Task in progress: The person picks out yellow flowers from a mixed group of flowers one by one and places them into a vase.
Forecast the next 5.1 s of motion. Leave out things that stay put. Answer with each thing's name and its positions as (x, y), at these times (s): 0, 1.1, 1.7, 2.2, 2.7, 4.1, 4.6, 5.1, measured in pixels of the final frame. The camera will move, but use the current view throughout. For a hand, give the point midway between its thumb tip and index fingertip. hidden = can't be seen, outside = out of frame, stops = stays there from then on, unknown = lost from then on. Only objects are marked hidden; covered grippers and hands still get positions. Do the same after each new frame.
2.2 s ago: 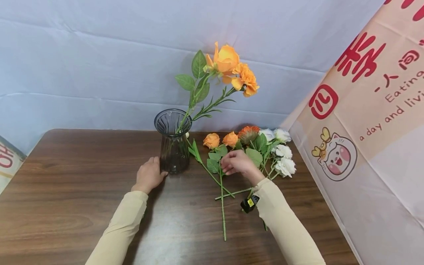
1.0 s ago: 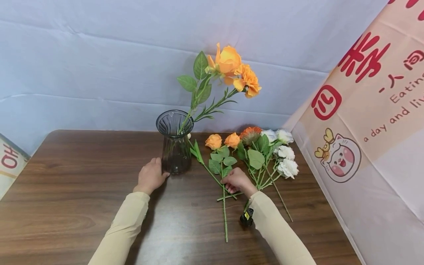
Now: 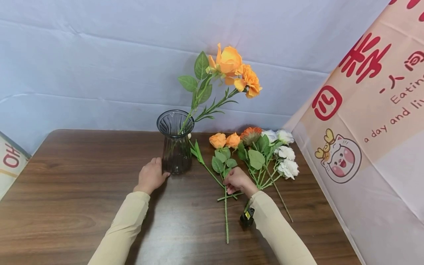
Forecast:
yellow-orange rose with leafy stem: (224, 169) (230, 161) (239, 155) (243, 157) (244, 159) (249, 147) (245, 136) (244, 124)
right hand: (228, 184) (233, 172) (240, 165) (242, 166) (243, 167) (247, 151) (243, 139) (244, 124)

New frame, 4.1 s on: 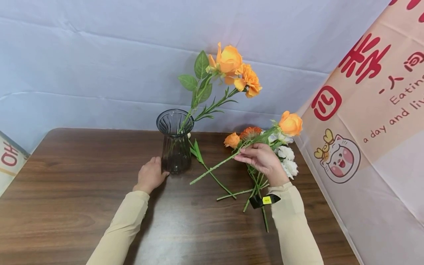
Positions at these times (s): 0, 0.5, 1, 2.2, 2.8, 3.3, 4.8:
yellow-orange rose with leafy stem: (248, 146) (244, 135) (244, 124) (244, 113) (244, 109) (243, 107) (237, 102)
right hand: (247, 151) (243, 138) (243, 124) (239, 114) (235, 113) (236, 103) (222, 102)

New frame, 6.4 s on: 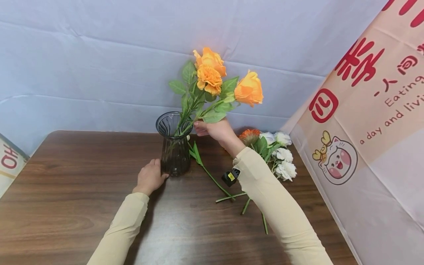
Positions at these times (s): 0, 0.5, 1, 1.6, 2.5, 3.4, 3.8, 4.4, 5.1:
right hand: (200, 122) (202, 123) (206, 127) (220, 133) (241, 149) (256, 154) (265, 156) (271, 165) (275, 172)

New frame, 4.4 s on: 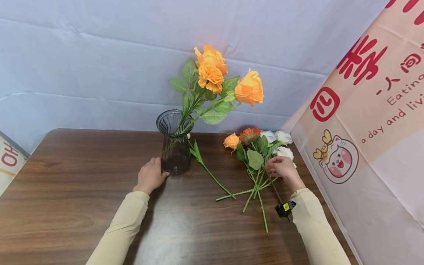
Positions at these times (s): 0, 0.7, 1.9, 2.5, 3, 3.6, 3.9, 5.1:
right hand: (272, 164) (276, 171) (271, 173) (271, 175) (268, 177) (269, 176) (270, 176) (268, 169)

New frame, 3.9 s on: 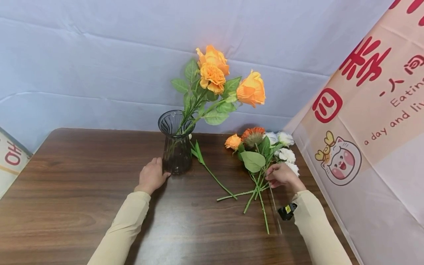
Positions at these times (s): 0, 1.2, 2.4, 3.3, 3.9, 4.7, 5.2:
dark orange sunflower with thin stem: (262, 165) (266, 157) (260, 161) (264, 158) (265, 154) (266, 143) (264, 133)
right hand: (271, 177) (269, 170) (258, 172) (255, 168) (254, 162) (254, 151) (251, 141)

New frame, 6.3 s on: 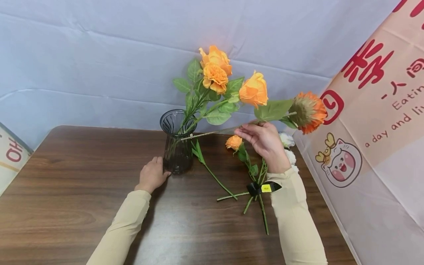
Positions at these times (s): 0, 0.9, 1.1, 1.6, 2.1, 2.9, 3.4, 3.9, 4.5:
dark orange sunflower with thin stem: (263, 121) (260, 118) (259, 118) (259, 115) (258, 111) (253, 100) (246, 101) (242, 100) (239, 101)
right hand: (249, 125) (243, 121) (242, 120) (241, 118) (239, 115) (233, 109) (226, 113) (222, 112) (218, 114)

